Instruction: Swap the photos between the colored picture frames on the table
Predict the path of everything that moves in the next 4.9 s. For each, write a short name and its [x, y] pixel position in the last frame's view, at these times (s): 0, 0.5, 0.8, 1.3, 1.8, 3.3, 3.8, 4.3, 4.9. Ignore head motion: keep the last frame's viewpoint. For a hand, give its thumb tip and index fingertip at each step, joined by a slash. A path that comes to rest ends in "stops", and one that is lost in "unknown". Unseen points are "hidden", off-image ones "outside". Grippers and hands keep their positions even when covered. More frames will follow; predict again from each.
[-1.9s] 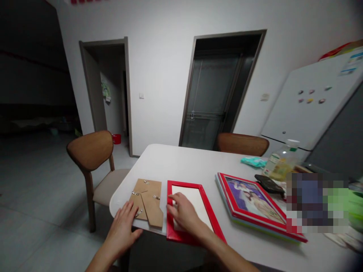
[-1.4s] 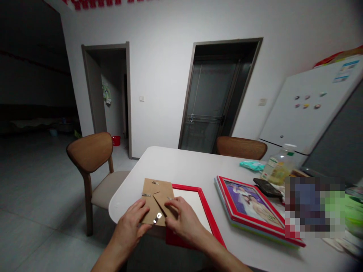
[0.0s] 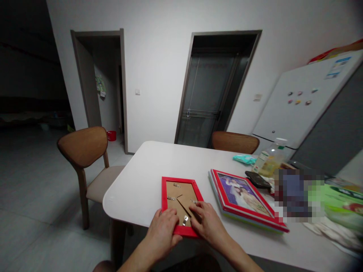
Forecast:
red picture frame: [183, 206] [179, 202] [180, 204] [182, 205] [181, 206] [182, 211] [201, 190] [255, 187] [239, 187]
brown backing board: [182, 202] [179, 199] [180, 201] [182, 203] [181, 204] [181, 210] hidden hidden hidden
photo of couple in red dress and dark suit: hidden hidden hidden hidden hidden hidden hidden [252, 186] [239, 187]
red picture frame: [243, 196] [243, 196] [243, 196] [243, 196] [243, 196] [243, 196] [243, 196] [243, 196] [239, 210]
light blue picture frame: [217, 199] [217, 199] [217, 199] [217, 199] [217, 199] [217, 199] [217, 199] [224, 205] [235, 212]
green picture frame: [246, 221] [246, 221] [246, 221] [246, 221] [246, 221] [246, 221] [246, 221] [246, 221] [238, 217]
left hand: [182, 240]/[181, 222] [174, 234]/[175, 220] [174, 234]/[174, 220] [173, 234]/[174, 217] [173, 236]/[173, 213] [173, 243]/[174, 220] [201, 212]/[192, 201] [234, 200]/[227, 182] [225, 213]/[214, 192]
right hand: [194, 216]/[189, 208] [183, 230]/[178, 228] [191, 211]/[186, 204] [197, 201]/[193, 202] [196, 201]/[193, 203] [183, 177]/[183, 179] [192, 197]/[184, 198] unknown

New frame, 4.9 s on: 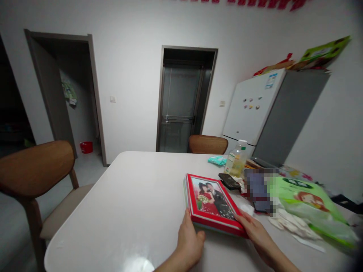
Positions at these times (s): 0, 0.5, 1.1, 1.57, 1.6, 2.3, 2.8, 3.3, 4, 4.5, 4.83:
red picture frame: [212, 199] [163, 175] [153, 174] [153, 174] [153, 174] [158, 177] [149, 197] [150, 251] [152, 247] [152, 247] [146, 241]
brown backing board: hidden hidden hidden hidden hidden hidden hidden [149, 249] [151, 245] [151, 245] [146, 235]
photo of couple in red dress and dark suit: [212, 198] [163, 174] [152, 173] [152, 173] [152, 173] [157, 175] [152, 197] hidden hidden hidden hidden
red picture frame: [214, 224] [162, 189] [148, 187] stops
light blue picture frame: [210, 228] [162, 193] hidden hidden hidden hidden hidden [156, 194] [156, 194] [156, 194] hidden
green picture frame: [214, 232] [162, 195] [155, 199] stops
left hand: [200, 233]/[188, 207] [151, 190]/[149, 184] [147, 179]/[136, 164] [142, 190]/[132, 159] [139, 186]/[135, 165] [128, 189]/[135, 209] [146, 216]/[143, 203] outside outside outside outside
right hand: [234, 212]/[227, 207] [175, 180]/[172, 178] [164, 173]/[171, 156] [147, 183]/[148, 162] [150, 180]/[147, 168] [150, 189]/[151, 184] [152, 223]/[150, 204] [170, 239]/[165, 216] [172, 237]/[165, 227] [167, 233]/[162, 227] [145, 270]/[139, 271]

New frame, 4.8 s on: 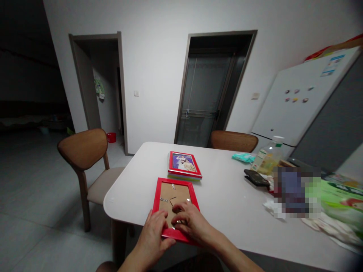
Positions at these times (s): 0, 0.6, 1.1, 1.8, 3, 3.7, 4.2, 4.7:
red picture frame: [177, 207] [178, 208] [180, 210] [188, 209] [192, 206] [192, 211] stops
brown backing board: [176, 202] [179, 204] [178, 208] [186, 205] [150, 203] [143, 199] stops
photo of couple in red dress and dark suit: hidden hidden hidden hidden [191, 206] [162, 198] [165, 206] [163, 193]
left hand: [171, 242]/[170, 229] [173, 244]/[173, 222] [176, 245]/[174, 227] [184, 242]/[183, 221] [147, 202]/[147, 191] [152, 202]/[150, 187] [148, 219]/[151, 208] [166, 219]/[171, 196]
right hand: [177, 225]/[172, 225] [163, 197]/[162, 199] [176, 188]/[175, 187] [191, 210]/[187, 199] [206, 197]/[205, 185] [206, 200]/[205, 189] [207, 201]/[205, 193] [173, 188]/[177, 174]

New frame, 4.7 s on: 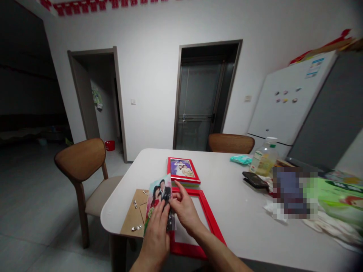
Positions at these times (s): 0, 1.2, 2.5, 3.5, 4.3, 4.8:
brown backing board: [138, 212] [138, 212] [170, 214] [187, 215] [187, 217] [185, 212]
photo of couple in red dress and dark suit: [160, 202] [192, 216] [239, 202] stops
left hand: [164, 231]/[169, 206] [184, 251]/[187, 231] [174, 244]/[174, 223] [188, 259]/[184, 235] [186, 260]/[183, 230] [186, 261]/[182, 228]
right hand: [169, 197]/[174, 182] [200, 204]/[195, 194] [195, 236]/[182, 217] [192, 249]/[186, 245] [199, 215]/[198, 216] [178, 216]/[172, 213]

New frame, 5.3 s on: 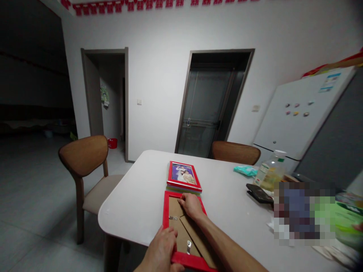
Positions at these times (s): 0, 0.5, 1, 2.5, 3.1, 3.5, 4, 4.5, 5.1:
red picture frame: [190, 229] [186, 227] [195, 220] [243, 220] stops
brown backing board: [188, 227] [185, 227] [195, 219] hidden hidden hidden hidden hidden hidden
red picture frame: [183, 175] [183, 175] [183, 175] [184, 173] [179, 196] [189, 221] [185, 232] [183, 232] [180, 228]
brown backing board: hidden hidden hidden hidden hidden [189, 219] [185, 230] [184, 230] [179, 221]
purple wedding photo: [183, 175] [183, 175] [183, 175] [184, 172] [181, 194] hidden hidden hidden hidden
left hand: outside/[179, 235] [181, 260]/[184, 244] [206, 253]/[208, 235] [184, 210]/[180, 201] [183, 212]/[181, 203] [192, 258]/[204, 239] outside/[176, 254] outside/[176, 256] [172, 271]/[176, 242]
right hand: [181, 198]/[181, 202] [186, 197]/[183, 200] [218, 216]/[211, 215] [186, 188]/[183, 182] [196, 200]/[192, 189] [206, 216]/[208, 201] [205, 233]/[200, 219] [196, 219]/[193, 218] [178, 244]/[172, 242]

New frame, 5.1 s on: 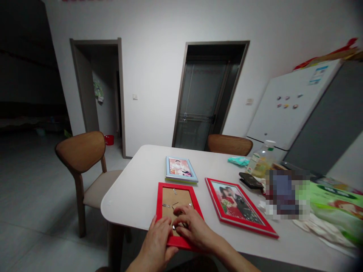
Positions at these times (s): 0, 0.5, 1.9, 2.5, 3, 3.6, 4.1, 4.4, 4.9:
red picture frame: [179, 213] [179, 213] [188, 219] [186, 211] [186, 210] [188, 215] stops
brown backing board: [178, 207] [179, 209] [164, 198] [140, 205] [136, 203] stops
purple wedding photo: hidden hidden [189, 225] [185, 208] [170, 189] [158, 209] [156, 206] [159, 190] [191, 212]
left hand: [173, 251]/[176, 226] [173, 251]/[176, 225] [149, 203]/[148, 193] [149, 212]/[148, 197] [170, 210]/[173, 192] [141, 224]/[141, 211] [155, 233]/[165, 208] [157, 201]/[158, 189] [173, 229]/[173, 210]
right hand: [178, 227]/[173, 226] [168, 197]/[167, 199] [183, 201]/[182, 193] [200, 202]/[201, 189] [196, 199]/[197, 186] [203, 208]/[202, 200] [169, 201]/[168, 187] [174, 191]/[175, 182] [200, 202]/[192, 190]

